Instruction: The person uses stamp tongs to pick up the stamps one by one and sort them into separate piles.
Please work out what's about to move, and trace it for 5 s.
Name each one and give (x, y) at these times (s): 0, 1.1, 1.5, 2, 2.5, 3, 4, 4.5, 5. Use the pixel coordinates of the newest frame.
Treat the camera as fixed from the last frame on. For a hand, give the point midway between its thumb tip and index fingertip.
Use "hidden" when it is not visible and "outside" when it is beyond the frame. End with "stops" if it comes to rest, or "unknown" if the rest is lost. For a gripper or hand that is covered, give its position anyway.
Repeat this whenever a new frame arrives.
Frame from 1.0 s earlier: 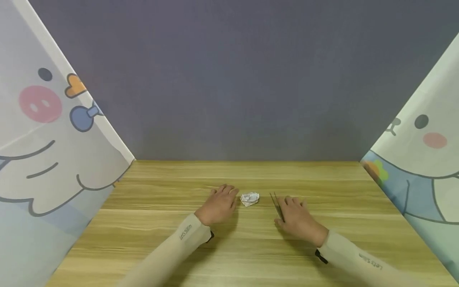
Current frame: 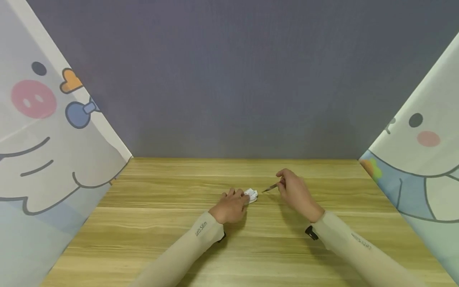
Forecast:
metal stamp tongs: (273, 187) (258, 179) (253, 182) (259, 174) (258, 177) (264, 170) (285, 170) (279, 170) (265, 178)
small white stamp: hidden hidden hidden hidden (251, 193) (252, 184) (275, 185) (274, 185) hidden
right hand: (279, 183) (259, 173) (252, 179) (255, 179) (255, 181) (260, 173) (281, 174) (275, 174) (261, 183)

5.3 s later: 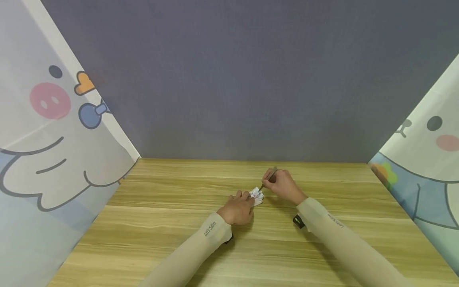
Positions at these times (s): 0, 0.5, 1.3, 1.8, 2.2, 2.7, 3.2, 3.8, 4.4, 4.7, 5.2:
metal stamp tongs: (268, 179) (268, 176) (292, 169) (294, 171) (294, 170) (274, 178) (267, 179) (267, 179) (267, 179) (271, 172) (268, 168)
small white stamp: (255, 192) (254, 189) (278, 183) (282, 186) (282, 186) hidden hidden hidden hidden hidden hidden
small white stamp: hidden hidden hidden hidden hidden hidden hidden (257, 196) (257, 194) (259, 186) (253, 182)
right hand: (263, 184) (264, 180) (289, 172) (292, 175) (292, 173) (271, 182) (264, 184) (264, 185) (263, 183) (267, 176) (264, 171)

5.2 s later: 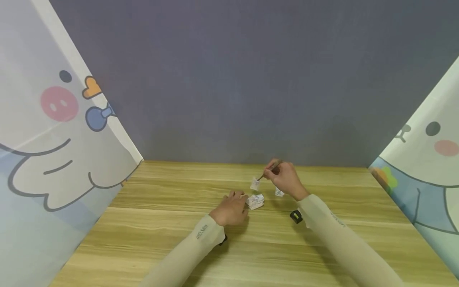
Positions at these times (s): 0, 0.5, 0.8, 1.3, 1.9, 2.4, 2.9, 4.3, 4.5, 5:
metal stamp tongs: (269, 171) (251, 172) (237, 173) (230, 172) (233, 172) (238, 172) (256, 175) (267, 184) stops
small white stamp: (255, 184) (239, 187) (231, 188) (229, 188) (230, 189) (227, 188) (226, 190) (217, 189) stops
left hand: (249, 208) (232, 204) (226, 204) (225, 204) (232, 204) (228, 204) (222, 198) (239, 206) (244, 212) (244, 214)
right hand: (265, 174) (247, 176) (233, 176) (226, 174) (230, 173) (235, 174) (252, 178) (263, 190) stops

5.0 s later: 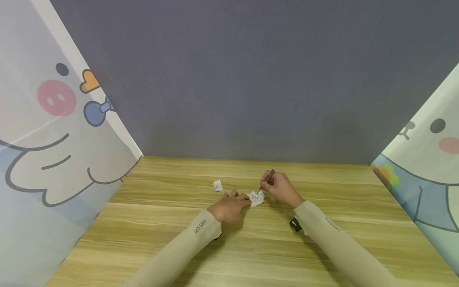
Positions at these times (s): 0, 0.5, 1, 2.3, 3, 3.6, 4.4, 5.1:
metal stamp tongs: (266, 182) (266, 179) (265, 172) (227, 173) (243, 167) (268, 176) (271, 181) (285, 172)
small white stamp: (254, 196) (253, 193) (250, 185) (216, 185) stops
small white stamp: hidden hidden hidden hidden hidden hidden (258, 195) (269, 185)
left hand: (245, 211) (244, 212) (239, 207) (214, 199) (213, 197) (238, 201) (252, 210) (253, 209)
right hand: (262, 187) (262, 184) (261, 175) (222, 175) (240, 171) (264, 180) (267, 186) (281, 174)

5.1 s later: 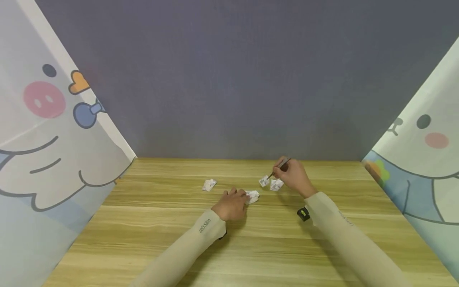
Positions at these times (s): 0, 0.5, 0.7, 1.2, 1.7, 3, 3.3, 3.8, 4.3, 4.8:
metal stamp tongs: (279, 168) (287, 171) (287, 172) (289, 171) (289, 169) (264, 179) stops
small white stamp: (264, 182) (275, 186) (275, 185) (276, 185) (276, 185) hidden hidden hidden hidden hidden
left hand: (248, 206) (267, 201) (272, 201) (272, 201) (267, 196) (245, 208) stops
right hand: (275, 171) (285, 174) (284, 175) (286, 173) (286, 172) (261, 183) stops

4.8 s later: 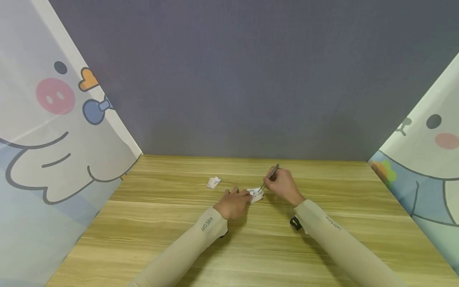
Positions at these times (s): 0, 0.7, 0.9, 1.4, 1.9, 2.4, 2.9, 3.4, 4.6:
metal stamp tongs: (269, 178) (267, 176) (269, 175) (270, 167) (291, 168) (292, 172) (296, 171) (284, 175) (267, 182)
small white stamp: (255, 192) (253, 190) (254, 188) (253, 180) (275, 183) (279, 183) (279, 185) (279, 185) hidden
left hand: (249, 206) (248, 206) (248, 206) (244, 201) (264, 199) (276, 202) (275, 201) (260, 200) (248, 208)
right hand: (265, 183) (264, 181) (265, 178) (266, 171) (288, 171) (289, 174) (294, 172) (280, 176) (264, 186)

